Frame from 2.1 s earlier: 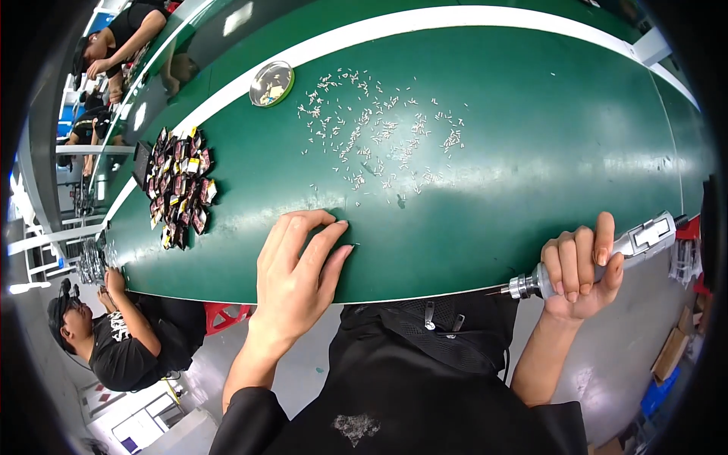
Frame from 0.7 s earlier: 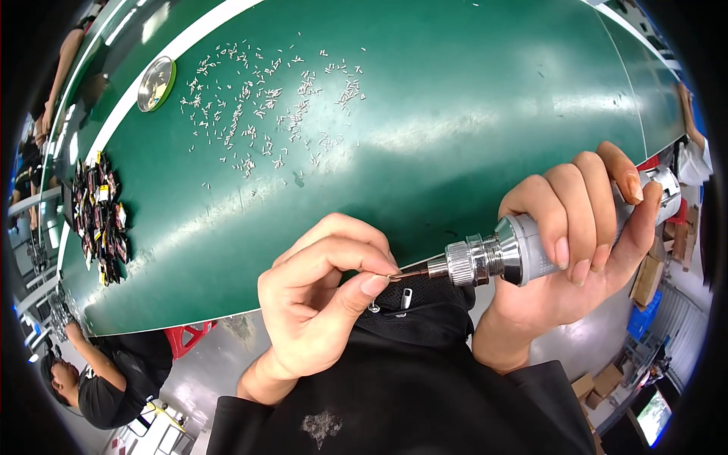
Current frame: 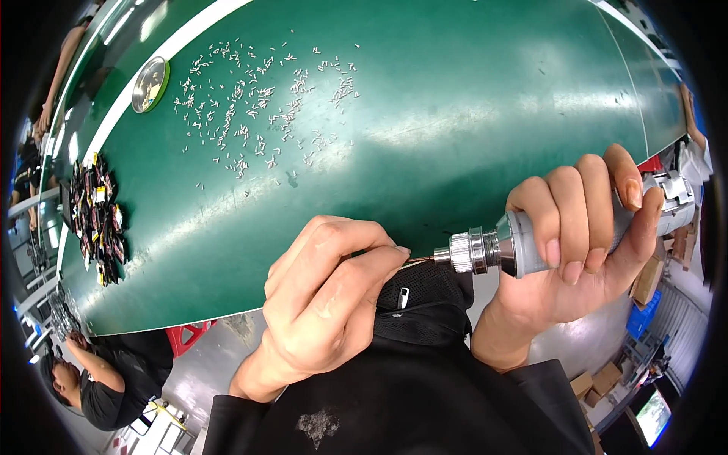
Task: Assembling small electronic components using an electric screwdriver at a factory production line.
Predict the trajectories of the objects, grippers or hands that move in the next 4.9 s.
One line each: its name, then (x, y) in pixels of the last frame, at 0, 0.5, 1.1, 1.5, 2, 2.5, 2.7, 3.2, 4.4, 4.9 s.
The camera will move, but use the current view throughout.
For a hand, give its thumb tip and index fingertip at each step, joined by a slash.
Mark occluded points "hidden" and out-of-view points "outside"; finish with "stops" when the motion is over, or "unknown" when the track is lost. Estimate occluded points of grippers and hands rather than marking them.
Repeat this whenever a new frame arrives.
silver electric screwdriver: (565, 233) (556, 190) (546, 176) (557, 186) (563, 233) (556, 241) (554, 243) (520, 262) (604, 201) (596, 187)
small black module with red circuit board: hidden outside outside outside (489, 127) (504, 141) (493, 139) (513, 199) (496, 202) (486, 201)
tiny silver screw: (406, 262) (404, 238) (402, 235) (417, 250) (440, 323) (443, 323) (441, 323) hidden hidden hidden
left hand: (379, 260)/(390, 251) (214, 57)/(218, 24) outside outside (421, 169)/(471, 126) (448, 148)/(474, 128) (437, 144)/(464, 122) (440, 220)/(460, 197) (420, 237)/(456, 204) (417, 239)/(455, 205)
right hand: (657, 192)/(632, 206) (592, 158)/(575, 170) (558, 159)/(537, 167) (560, 166)/(542, 176) (571, 225)/(552, 241) (565, 233)/(549, 248) (563, 236)/(547, 250) (496, 252)/(486, 260) (679, 192)/(643, 191) (669, 158)/(638, 168)

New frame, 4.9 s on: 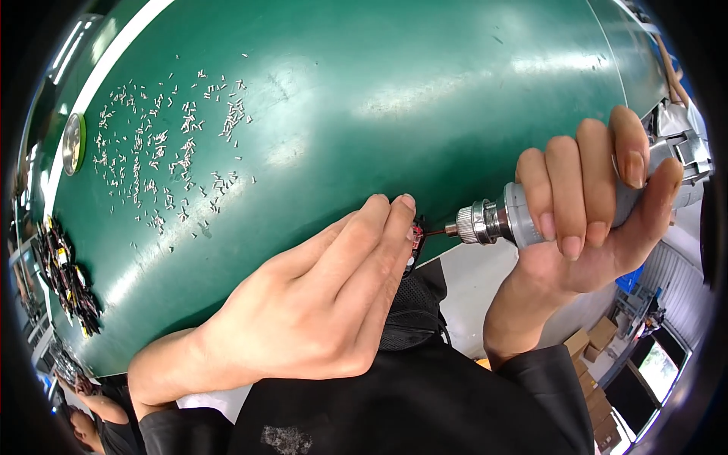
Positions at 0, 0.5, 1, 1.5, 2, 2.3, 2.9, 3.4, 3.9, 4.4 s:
silver electric screwdriver: (574, 202) (571, 191) (587, 258) (605, 292) (568, 203) (510, 209) (516, 212) (554, 219) stops
small black module with red circuit board: (414, 242) (413, 239) (424, 239) (436, 239) (53, 299) hidden hidden hidden hidden hidden
left hand: (354, 268)/(389, 228) (355, 264)/(388, 226) (365, 266)/(395, 232) (379, 278)/(393, 232) (62, 294)/(46, 289) (99, 244)/(78, 230) (131, 221)/(122, 218) (318, 265)/(307, 261) (343, 270)/(339, 268) (362, 277)/(357, 275)
right hand: (679, 168)/(637, 183) (671, 146)/(632, 167) (683, 318)/(621, 273) (578, 356)/(583, 296) (615, 201)/(586, 197) (548, 185)/(520, 193) (538, 174)/(521, 184) (637, 185)/(621, 181) (633, 179)/(614, 177) (618, 178)/(607, 172)

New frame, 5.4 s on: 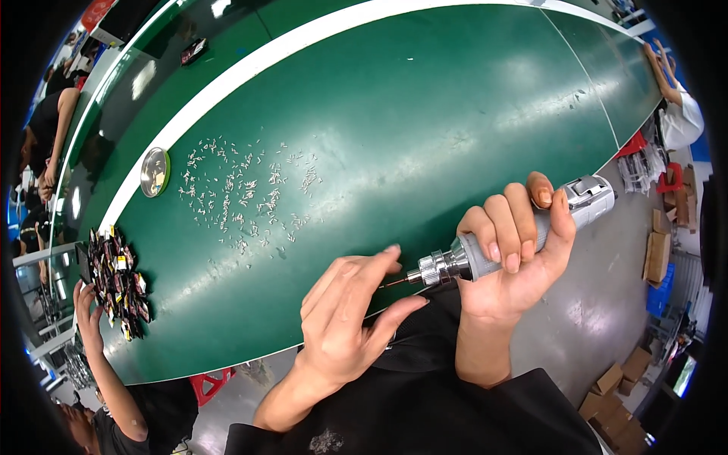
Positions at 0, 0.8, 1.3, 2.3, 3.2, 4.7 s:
silver electric screwdriver: (512, 237) (494, 223) (500, 227) (512, 274) (510, 279) (480, 290)
small black module with red circuit board: (195, 51) (188, 61) (192, 59) (432, 230) (448, 246) (448, 250)
tiny silver screw: (381, 287) (376, 277) (378, 288) (407, 320) (405, 326) hidden
left hand: (406, 292)/(384, 252) (194, 71)/(178, 60) (195, 69)/(198, 51) (396, 264)/(426, 219) (410, 245)/(412, 236) (406, 267)/(423, 242)
right hand: (563, 191)/(548, 202) (515, 197)/(500, 208) (508, 199)/(493, 211) (520, 267)/(502, 276) (520, 272)/(499, 281) (456, 293)/(453, 294)

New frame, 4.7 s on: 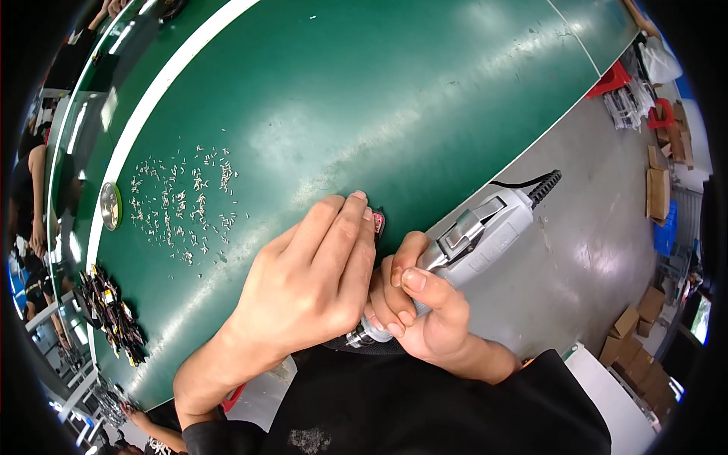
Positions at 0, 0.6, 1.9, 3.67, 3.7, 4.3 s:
silver electric screwdriver: (438, 265) (433, 267) (481, 178) (416, 197) (417, 199) (401, 207)
left hand: (348, 248)/(357, 216) (361, 268)/(354, 226) (351, 261)/(361, 225) (179, 284)/(167, 271) (178, 283)/(168, 271) (185, 300)/(181, 298)
right hand: (406, 273)/(403, 274) (398, 279)/(392, 278) (608, 107)/(529, 132) (445, 161)/(435, 183) (447, 157)/(437, 181) (442, 153)/(425, 185)

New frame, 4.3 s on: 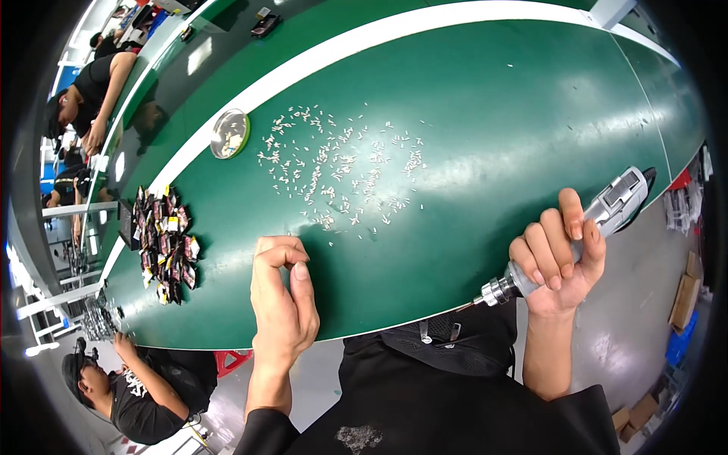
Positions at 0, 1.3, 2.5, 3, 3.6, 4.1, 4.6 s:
silver electric screwdriver: (560, 245) (583, 293) (575, 235) (582, 238) (573, 289) (548, 298) (619, 297)
small black module with yellow-taped battery: (265, 25) (265, 25) (226, 53) (327, 59) (518, 239) (526, 253) (518, 263)
tiny silver screw: hidden (457, 314) (467, 278) (475, 287) (477, 338) hidden hidden
left hand: (300, 261)/(300, 257) (454, 306)/(453, 316) (241, 60)/(216, 61) (316, 88)/(324, 50) (485, 248)/(509, 226) (474, 284)/(501, 247) (470, 288)/(493, 255)
right hand: (596, 218)/(579, 235) (666, 265)/(644, 270) (596, 210)/(584, 221) (597, 217)/(582, 229) (580, 280)/(563, 290) (520, 295)/(516, 299) (666, 297)/(632, 293)

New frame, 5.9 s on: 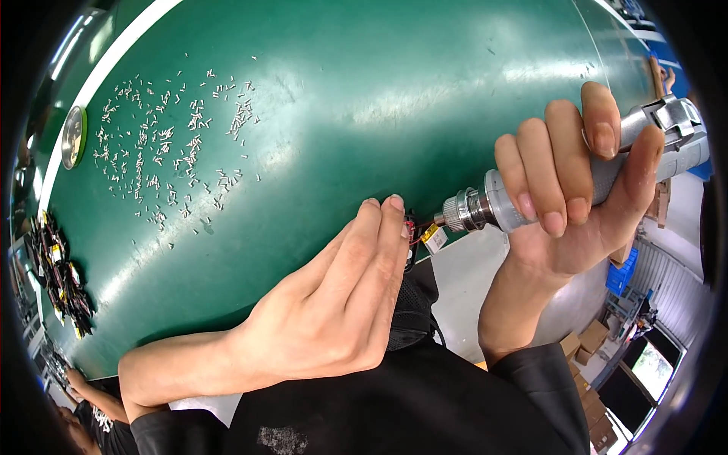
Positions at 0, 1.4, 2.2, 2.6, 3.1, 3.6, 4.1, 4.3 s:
silver electric screwdriver: (563, 180) (594, 240) (490, 209) (499, 215) (497, 228) (524, 303) (511, 288) (514, 269)
small black module with yellow-taped battery: (411, 238) (360, 254) hidden hidden hidden hidden hidden hidden
tiny silver screw: hidden hidden hidden hidden (222, 271) (304, 327) (312, 314) (322, 311)
left hand: (369, 259)/(381, 229) (324, 285)/(331, 241) (141, 250)/(127, 233) (140, 242)/(132, 233) (207, 270)/(203, 273) (285, 319)/(303, 324) (308, 304)/(299, 309) (322, 284)/(313, 291)
right hand: (662, 136)/(613, 155) (655, 284)/(624, 253) (542, 181)/(514, 190) (547, 185)/(522, 197) (577, 175)/(547, 202) (668, 267)/(630, 283) (653, 250)/(617, 271) (629, 223)/(599, 244)

